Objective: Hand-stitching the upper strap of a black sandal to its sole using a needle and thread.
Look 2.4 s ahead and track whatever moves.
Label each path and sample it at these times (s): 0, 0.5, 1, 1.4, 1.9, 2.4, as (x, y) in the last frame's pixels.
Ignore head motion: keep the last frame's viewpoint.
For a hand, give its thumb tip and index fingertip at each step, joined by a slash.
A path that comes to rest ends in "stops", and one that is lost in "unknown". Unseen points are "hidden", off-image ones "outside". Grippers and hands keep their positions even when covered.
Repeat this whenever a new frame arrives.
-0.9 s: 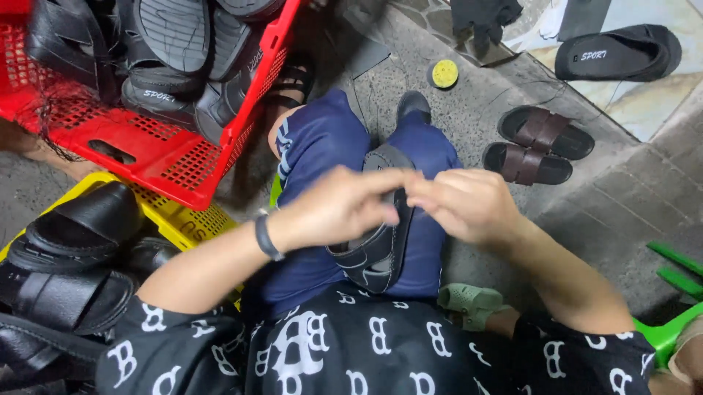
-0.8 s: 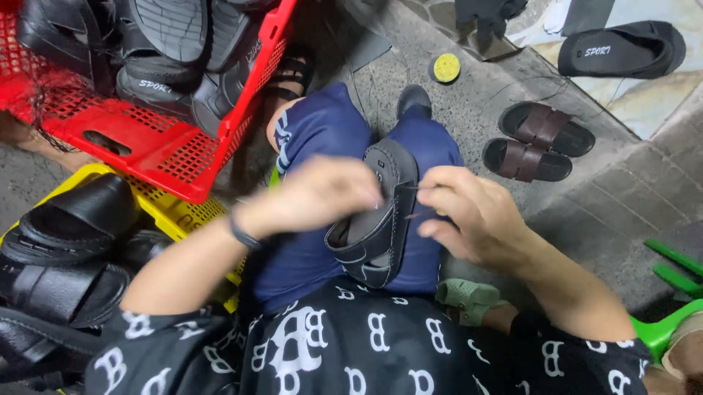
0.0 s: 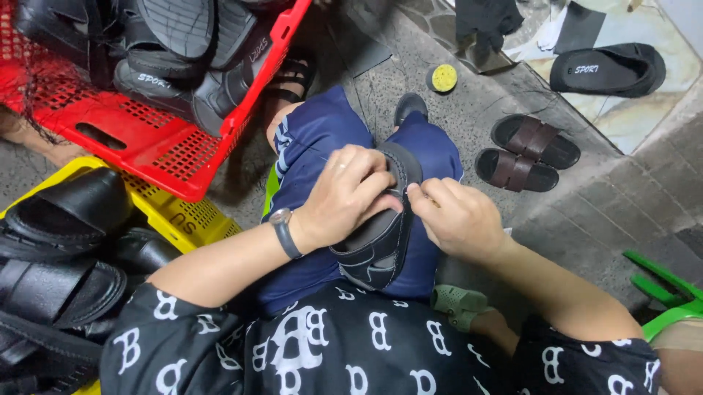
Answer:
stitching awl with yellowish handle: hidden (436, 197) (451, 214) (454, 206) (549, 191) (653, 174)
thin dark thread: hidden hidden (407, 195) (400, 208) (400, 208) hidden
left hand: (403, 202)/(389, 186) (383, 208)/(391, 182) (390, 207)/(392, 159) (375, 222)/(395, 169) (401, 220)/(414, 175) (216, 66)/(188, 80)
right hand: (421, 204)/(409, 193) (425, 208)/(412, 189) (424, 212)/(416, 206) (415, 204)/(430, 200) (408, 209)/(399, 204) (637, 150)/(639, 146)

